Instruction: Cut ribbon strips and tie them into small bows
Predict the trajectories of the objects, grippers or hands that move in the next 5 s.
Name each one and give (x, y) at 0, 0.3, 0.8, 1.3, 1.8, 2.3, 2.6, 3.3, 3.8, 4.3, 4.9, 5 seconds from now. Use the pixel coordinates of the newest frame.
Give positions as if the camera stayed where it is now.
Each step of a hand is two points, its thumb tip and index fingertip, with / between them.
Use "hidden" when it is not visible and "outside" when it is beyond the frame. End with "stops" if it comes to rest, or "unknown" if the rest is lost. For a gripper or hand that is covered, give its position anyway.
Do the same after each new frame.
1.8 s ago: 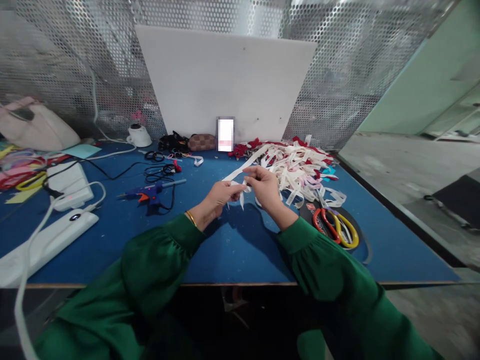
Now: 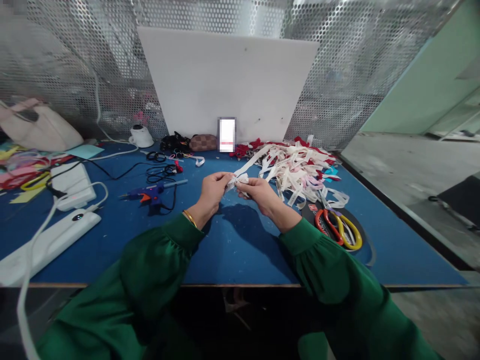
left hand: (234, 175)/(235, 177) (236, 177)/(237, 177) (243, 179)/(237, 185) (235, 187)/(232, 188) (231, 182)/(232, 187) (235, 184)/(233, 187) (234, 188)/(232, 191) (241, 180)/(235, 186) (233, 169)/(233, 181) (237, 179)/(232, 184) (242, 180)/(236, 189) (242, 182)/(236, 189)
right hand: (233, 184)/(236, 187) (233, 184)/(236, 187) (235, 184)/(236, 194) (242, 194)/(238, 194) (231, 184)/(235, 195) (236, 192)/(233, 195) (237, 199)/(233, 198) (238, 188)/(240, 193) (236, 183)/(236, 194) (235, 187)/(237, 199) (244, 177)/(246, 182) (244, 177)/(245, 183)

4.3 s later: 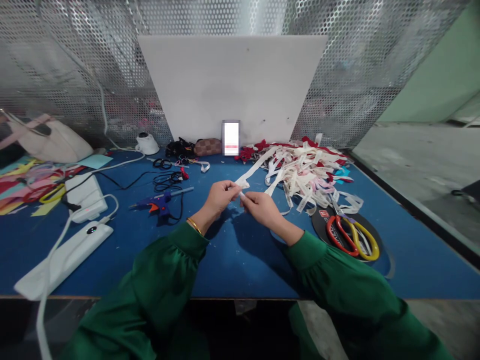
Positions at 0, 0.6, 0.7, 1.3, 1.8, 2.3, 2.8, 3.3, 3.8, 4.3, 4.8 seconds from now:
small white ribbon bow: (242, 190) (249, 196) (248, 197) (244, 202) (254, 175) hidden hidden hidden hidden hidden hidden
long cream ribbon strip: (254, 168) (254, 168) (254, 168) (254, 168) (254, 168) (247, 173) (242, 180) (276, 174) hidden hidden hidden
white ribbon strip: hidden hidden hidden hidden hidden hidden hidden hidden (287, 174) (239, 194) (259, 190)
left hand: (244, 187)/(239, 192) (249, 189)/(243, 197) (249, 190)/(243, 197) (235, 181)/(238, 191) (235, 183)/(238, 192) (236, 185)/(239, 193) (238, 187)/(240, 193) (240, 188)/(240, 193) (239, 190)/(241, 194) (240, 175)/(251, 185) (251, 195)/(246, 201)
right hand: (242, 195)/(244, 206) (251, 185)/(253, 189) (251, 185)/(252, 190) (247, 196)/(248, 198) (256, 171)/(259, 169) (253, 159)/(251, 157) (250, 172)/(250, 174) (299, 165)/(296, 168) (291, 181)/(293, 184) (242, 192)/(249, 201) (271, 177)/(275, 183)

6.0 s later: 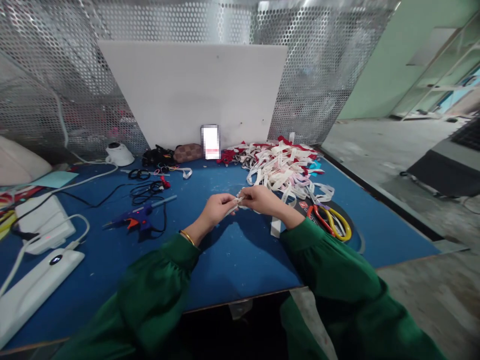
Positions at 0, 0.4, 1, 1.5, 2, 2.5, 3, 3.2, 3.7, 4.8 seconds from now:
white ribbon strip: (241, 199) (302, 140) hidden hidden hidden hidden hidden hidden hidden hidden
red ribbon strip: hidden hidden hidden hidden (282, 141) (268, 137) (231, 197) (238, 190) (233, 194) (241, 181)
left hand: (243, 202)/(240, 206) (238, 200)/(238, 203) (239, 203)/(239, 204) (238, 203)/(239, 205) (238, 203)/(239, 206) (221, 181)/(224, 183) (233, 189)/(236, 197) (236, 197)/(233, 201) (232, 190)/(231, 193) (235, 193)/(233, 192)
right hand: (240, 204)/(241, 206) (291, 162)/(295, 152) (277, 184)/(282, 177) (291, 145)/(291, 148) (282, 136)/(286, 148) (264, 125)/(265, 136) (239, 175)/(244, 185) (249, 167)/(254, 179) (243, 187)/(237, 175) (251, 176)/(241, 174)

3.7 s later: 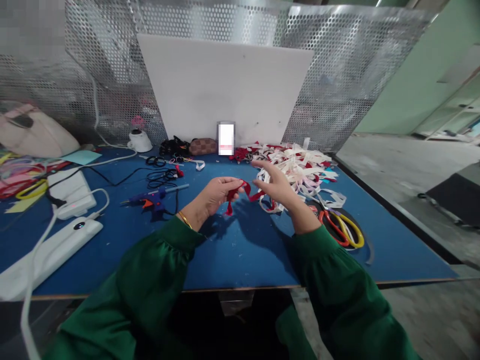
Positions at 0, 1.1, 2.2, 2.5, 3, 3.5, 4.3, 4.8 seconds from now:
red ribbon strip: (245, 187) (254, 175) (260, 174) (261, 174) (260, 175) (236, 175) (242, 180) (251, 174)
left hand: (245, 182)/(243, 186) (248, 185)/(245, 185) (253, 195)/(248, 186) (248, 181)/(248, 186) (254, 189)/(254, 191) (235, 169)/(234, 158) (239, 181)/(241, 167) (245, 192)/(252, 178)
right hand: (256, 182)/(251, 169) (265, 172)/(255, 169) (271, 169)/(262, 168) (271, 169)/(261, 167) (269, 170)/(263, 168) (238, 184)/(239, 187) (243, 178)/(240, 179) (258, 169)/(254, 168)

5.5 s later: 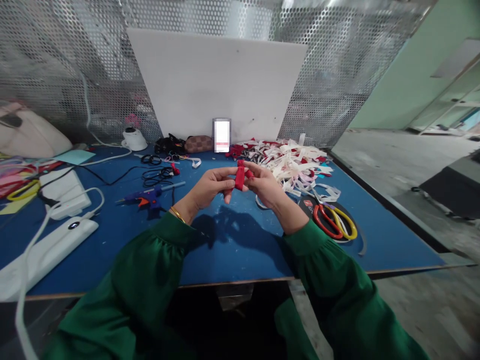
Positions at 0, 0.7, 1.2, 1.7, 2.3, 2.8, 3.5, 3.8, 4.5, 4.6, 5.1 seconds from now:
red ribbon strip: (241, 175) (228, 169) (233, 170) (234, 171) (232, 176) (241, 176) (240, 172) (241, 173) (236, 172) (239, 172) (238, 177)
left hand: (238, 183)/(246, 169) (228, 167)/(230, 152) (234, 174)/(237, 159) (238, 178)/(239, 163) (234, 186)/(242, 171) (243, 184)/(246, 168) (241, 180)/(244, 163) (241, 181)/(245, 164) (238, 180)/(242, 166) (239, 182)/(244, 169) (241, 186)/(245, 170)
right hand: (241, 180)/(238, 164) (230, 181)/(231, 185) (240, 172)/(237, 171) (239, 173)/(237, 173) (234, 185)/(230, 183) (248, 170)/(244, 168) (246, 170)/(248, 171) (247, 169)/(248, 170) (237, 177)/(235, 181) (237, 178)/(233, 183) (240, 179)/(241, 183)

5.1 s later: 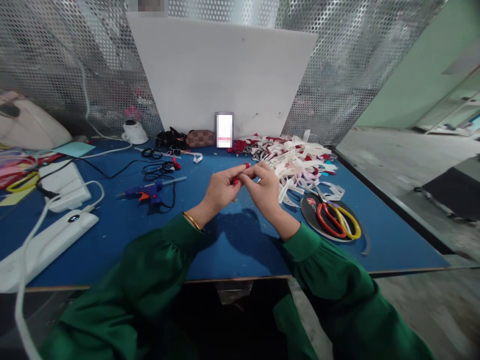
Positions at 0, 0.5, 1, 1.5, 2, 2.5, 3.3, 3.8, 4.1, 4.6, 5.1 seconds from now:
red ribbon strip: (241, 173) (248, 176) (243, 169) (242, 168) (240, 167) (245, 173) (249, 178) (243, 181) (245, 179) (250, 177) (240, 168)
left hand: (243, 182)/(248, 166) (251, 186)/(259, 172) (246, 173)/(248, 159) (244, 172)/(245, 158) (244, 173)/(245, 162) (248, 179)/(251, 170) (242, 162)/(251, 175) (244, 173)/(243, 179) (243, 174)/(245, 178) (250, 177)/(246, 180) (237, 168)/(233, 170)
right hand: (244, 175)/(244, 180) (244, 178)/(243, 167) (244, 173)/(241, 169) (245, 167)/(247, 170) (255, 162)/(258, 174) (248, 173)/(251, 183) (247, 169)/(250, 175) (243, 171)/(248, 178) (247, 167)/(254, 176) (248, 165)/(254, 174) (249, 164)/(251, 162)

